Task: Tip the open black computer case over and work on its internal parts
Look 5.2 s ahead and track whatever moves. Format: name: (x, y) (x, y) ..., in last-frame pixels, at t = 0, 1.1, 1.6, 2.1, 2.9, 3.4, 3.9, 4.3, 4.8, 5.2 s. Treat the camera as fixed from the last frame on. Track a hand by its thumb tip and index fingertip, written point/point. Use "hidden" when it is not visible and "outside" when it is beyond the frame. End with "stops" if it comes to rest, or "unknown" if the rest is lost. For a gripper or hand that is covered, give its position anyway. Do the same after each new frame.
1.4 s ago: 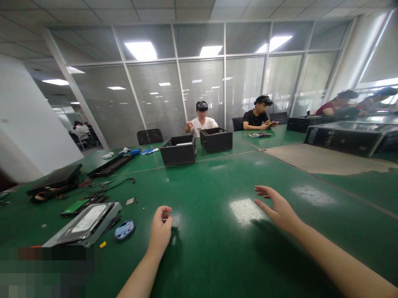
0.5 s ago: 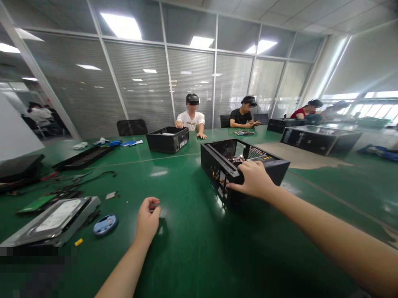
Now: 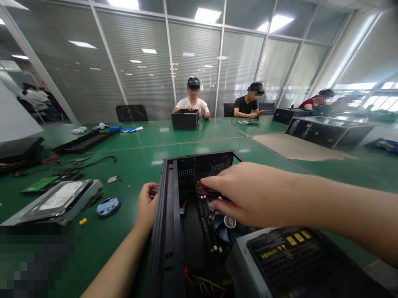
open black computer case with dark fan: (230, 236) (238, 237) (238, 237) (226, 231) (196, 115) stops
open black computer case with teal fan: (185, 119) (185, 119) (185, 119) (185, 119) (185, 119) (185, 119) (239, 140) (239, 154) (237, 194) (236, 216)
right hand: (213, 208)/(211, 196) (208, 173)/(206, 172) unknown

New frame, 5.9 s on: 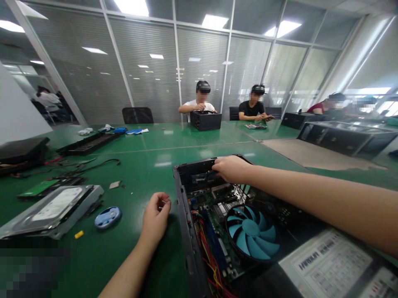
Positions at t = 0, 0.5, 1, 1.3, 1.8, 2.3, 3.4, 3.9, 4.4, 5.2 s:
open black computer case with dark fan: (206, 120) (206, 120) (206, 120) (206, 120) (206, 120) (206, 120) (260, 156) (273, 198) (282, 259) (282, 259)
open black computer case with teal fan: (255, 236) (255, 236) (245, 223) (183, 154) (173, 132) stops
left hand: (171, 203)/(169, 201) (170, 201)/(167, 199) (147, 198)/(143, 197) (137, 199)/(131, 198) (161, 200)/(158, 197) (169, 198)/(169, 202) (174, 201)/(172, 206) (173, 202)/(172, 206) (173, 204)/(171, 209) (176, 203)/(175, 208)
right hand: (219, 175)/(218, 175) (224, 191)/(218, 179) (299, 285)/(250, 249) (199, 169)/(186, 152) (209, 212)/(204, 202) (222, 201)/(221, 198) (257, 165)/(264, 151) (265, 264)/(261, 220) (245, 203)/(240, 188) (238, 202)/(228, 182)

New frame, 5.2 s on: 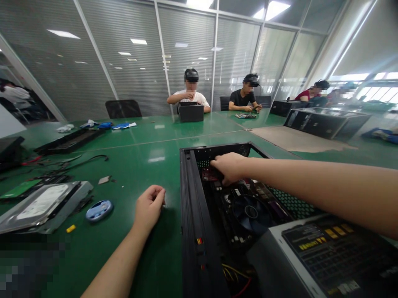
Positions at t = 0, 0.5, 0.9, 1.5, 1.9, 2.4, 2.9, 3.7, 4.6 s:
open black computer case with dark fan: (258, 228) (258, 228) (258, 228) (190, 151) (170, 128) stops
open black computer case with teal fan: (191, 112) (191, 112) (191, 112) (191, 112) (191, 112) (191, 112) (191, 112) (233, 126) (256, 208)
left hand: (165, 191)/(165, 196) (166, 191)/(165, 197) (166, 192)/(165, 197) (119, 191)/(131, 193) (124, 188)/(134, 195) (156, 189)/(158, 199) (165, 191)/(163, 200) (168, 190)/(168, 200) (167, 192)/(167, 201)
right hand: (224, 185)/(215, 168) (223, 167)/(219, 167) (230, 179)/(226, 166) unknown

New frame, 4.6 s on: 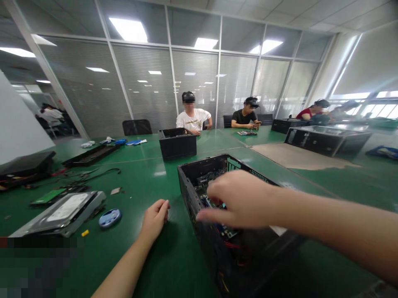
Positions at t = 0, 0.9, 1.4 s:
open black computer case with teal fan: (233, 215) (243, 213) (243, 213)
right hand: (201, 216)/(221, 208) (211, 172)/(211, 170) (213, 169)/(211, 170)

